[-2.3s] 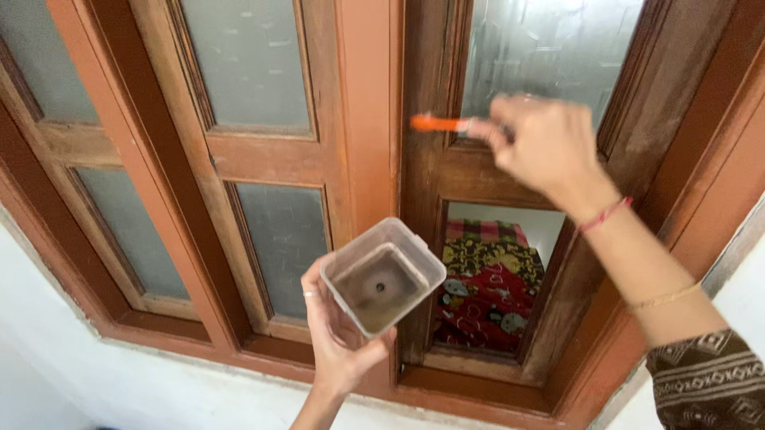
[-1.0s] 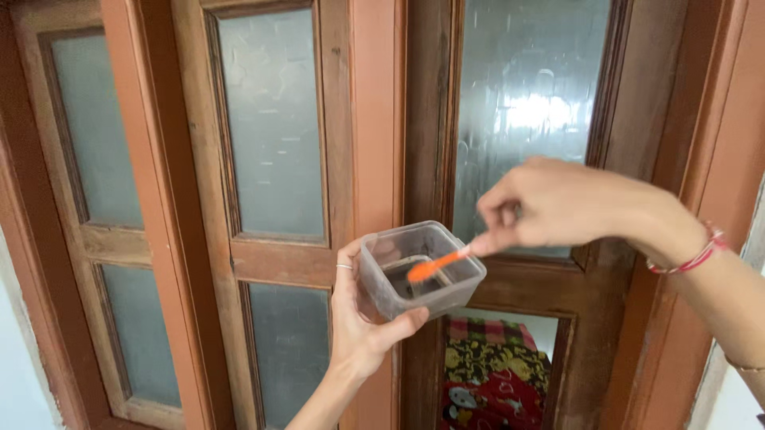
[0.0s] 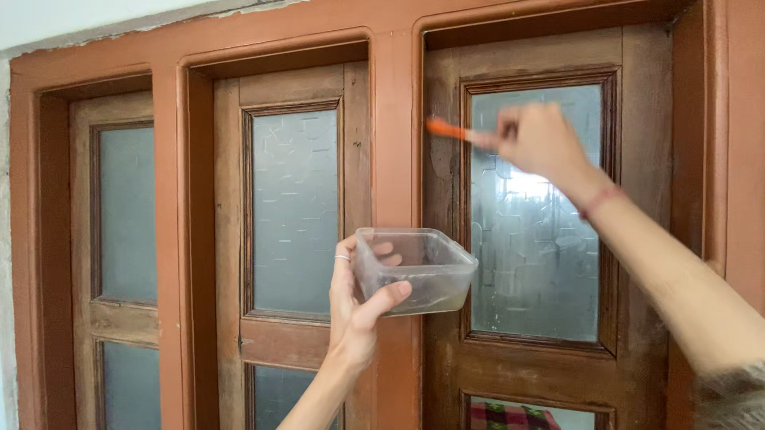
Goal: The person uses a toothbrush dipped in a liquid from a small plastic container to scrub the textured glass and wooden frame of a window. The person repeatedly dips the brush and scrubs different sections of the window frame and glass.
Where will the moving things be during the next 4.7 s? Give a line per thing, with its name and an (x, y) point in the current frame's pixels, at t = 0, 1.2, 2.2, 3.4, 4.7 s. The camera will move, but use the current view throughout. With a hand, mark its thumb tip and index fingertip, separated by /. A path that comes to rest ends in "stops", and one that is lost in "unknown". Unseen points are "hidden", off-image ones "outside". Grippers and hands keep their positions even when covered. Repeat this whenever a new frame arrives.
orange toothbrush: (464, 134) (481, 101) (471, 302) (485, 111) (498, 90)
clear plastic container: (415, 271) (379, 263) (376, 250) (416, 203) (418, 159)
left hand: (404, 286)/(373, 236) (364, 285)/(337, 229) (359, 268)/(334, 218) (407, 207)/(377, 174) (413, 157)/(375, 137)
right hand: (476, 139)/(502, 151) (498, 108)/(526, 115) (484, 303)/(510, 296) (520, 117)/(533, 135) (505, 118)/(511, 117)

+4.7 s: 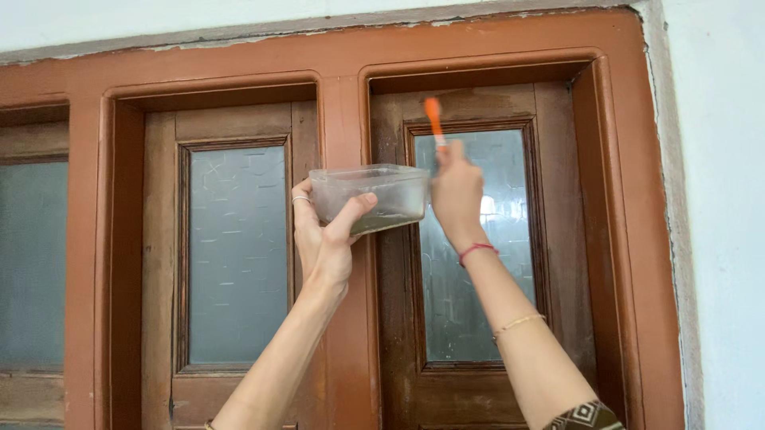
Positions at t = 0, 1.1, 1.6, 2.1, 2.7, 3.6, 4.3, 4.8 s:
orange toothbrush: (439, 134) (404, 129) (481, 121) (390, 140) (419, 127) (548, 115) (510, 128) (562, 136)
clear plastic container: (371, 198) (356, 202) (351, 203) (338, 210) (345, 212) (394, 216) (441, 214) (449, 216)
left hand: (367, 198)/(327, 177) (352, 203)/(316, 179) (345, 205)/(309, 182) (332, 212)/(298, 185) (339, 216)/(304, 189) (391, 225)/(350, 194) (442, 221)/(400, 189) (449, 224)/(407, 190)
right hand: (446, 158)/(451, 158) (412, 144)/(418, 149) (485, 142)/(487, 149) (402, 148)/(415, 152) (428, 134)/(445, 140) (551, 134)/(555, 141) (526, 147)/(536, 155) (552, 155)/(555, 156)

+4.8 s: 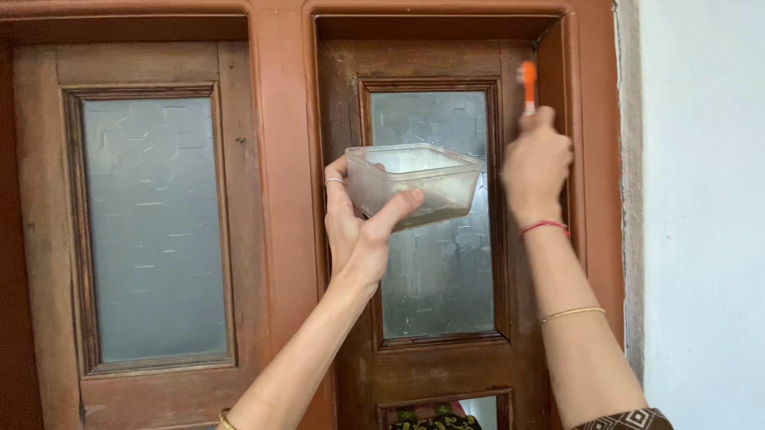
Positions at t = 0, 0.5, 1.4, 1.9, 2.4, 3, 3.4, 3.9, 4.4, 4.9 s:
orange toothbrush: (530, 100) (504, 76) (535, 113) (529, 162) (528, 129) (515, 144) (519, 168) (534, 170) (509, 182) (527, 217)
clear plastic container: (414, 185) (432, 180) (426, 203) (427, 211) (428, 217) (425, 225) (429, 230) (434, 236) (437, 243) (435, 243)
left hand: (415, 194)/(365, 155) (436, 190)/(384, 152) (429, 216)/(381, 175) (429, 222)/(382, 184) (431, 231)/(384, 189) (426, 239)/(382, 198) (432, 246)/(384, 202) (436, 252)/(390, 208) (438, 261)/(391, 215) (437, 261)/(391, 217)
right hand: (518, 121)/(520, 123) (504, 98)/(509, 102) (532, 127)/(539, 130) (529, 172)/(534, 178) (523, 149)/(530, 153) (520, 168)/(525, 166) (522, 186)/(525, 182) (528, 194)/(535, 199) (513, 208)/(524, 214) (521, 233)/(530, 237)

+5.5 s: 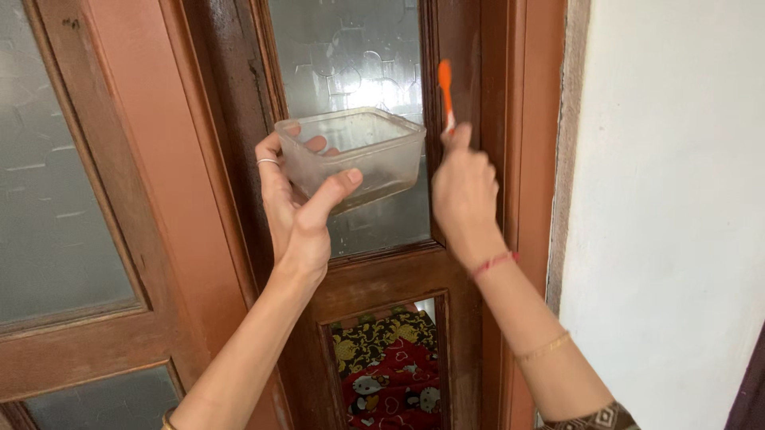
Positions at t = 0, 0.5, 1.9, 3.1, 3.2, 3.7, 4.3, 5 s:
orange toothbrush: (449, 110) (467, 134) (469, 144) (518, 48) outside outside (500, 126) (484, 148)
clear plastic container: (353, 155) (353, 165) (397, 199) (422, 165) (423, 159) (409, 150) (400, 201) (409, 207)
left hand: (353, 178)/(296, 129) (357, 186)/(298, 135) (408, 227)/(343, 173) (434, 195)/(369, 134) (436, 187)/(369, 127) (423, 176)/(351, 117) (412, 228)/(349, 167) (427, 238)/(358, 182)
right hand: (468, 155)/(464, 150) (461, 153)/(468, 157) (490, 162)/(510, 199) (530, 48)/(591, 44) (530, 10)/(600, 5) outside (520, 124)/(557, 129) (493, 160)/(506, 202)

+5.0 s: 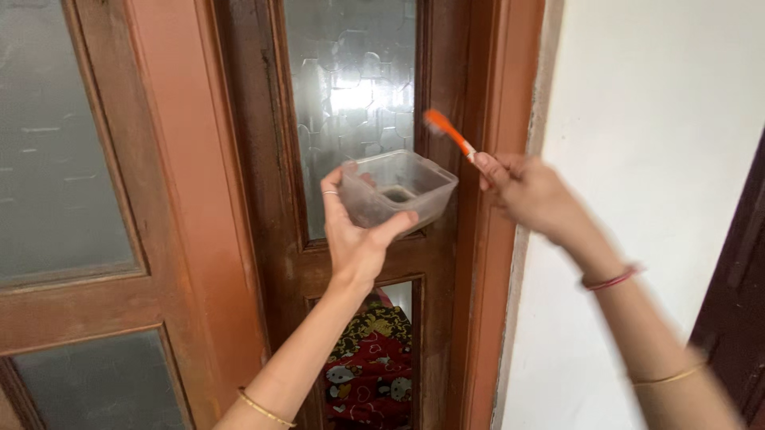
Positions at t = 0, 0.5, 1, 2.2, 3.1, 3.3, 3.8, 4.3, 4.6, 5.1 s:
orange toothbrush: (465, 147) (440, 168) (440, 167) (432, 199) (454, 155) (431, 177) (442, 188) (446, 223) (447, 218) (428, 261)
clear plastic container: (398, 192) (368, 196) (360, 202) (368, 222) (356, 203) (355, 208) (355, 213) (360, 218) (357, 220) (361, 242)
left hand: (413, 219)/(354, 168) (384, 222)/(324, 168) (372, 238)/(317, 178) (380, 269)/(325, 196) (369, 249)/(312, 179) (369, 251)/(315, 184) (368, 257)/(314, 192) (371, 262)/(319, 196) (371, 263)/(317, 198) (376, 282)/(322, 220)
right hand: (471, 158)/(480, 195) (444, 178)/(440, 190) (448, 186)/(444, 201) (443, 210)/(470, 251) (442, 186)/(444, 198) (435, 197)/(437, 207) (434, 222)/(435, 230) (437, 237)/(438, 246) (435, 248)/(436, 257) (431, 271)/(431, 279)

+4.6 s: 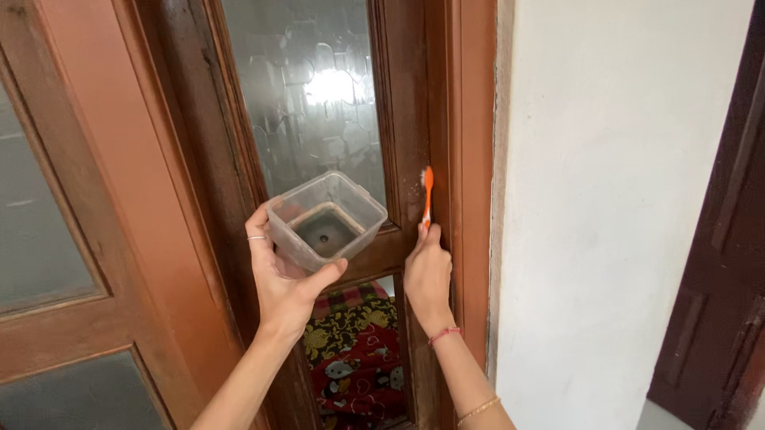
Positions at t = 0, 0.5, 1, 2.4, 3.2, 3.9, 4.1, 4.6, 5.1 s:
orange toothbrush: (427, 208) (412, 253) (429, 242) (457, 57) outside (452, 42) outside outside outside
clear plastic container: (326, 221) (334, 243) (334, 240) (362, 182) (344, 126) (353, 137) stops
left hand: (345, 265)/(282, 201) (353, 282)/(292, 223) (353, 280)/(293, 219) (375, 210)/(332, 151) (360, 152)/(316, 93) (350, 148)/(326, 110) (353, 147)/(330, 101) (350, 153)/(325, 105) (352, 151)/(322, 103)
right hand: (417, 240)/(419, 249) (416, 263)/(417, 271) (428, 259)/(430, 265) (475, 83)/(531, 94) outside (464, 27)/(512, 15) outside outside outside

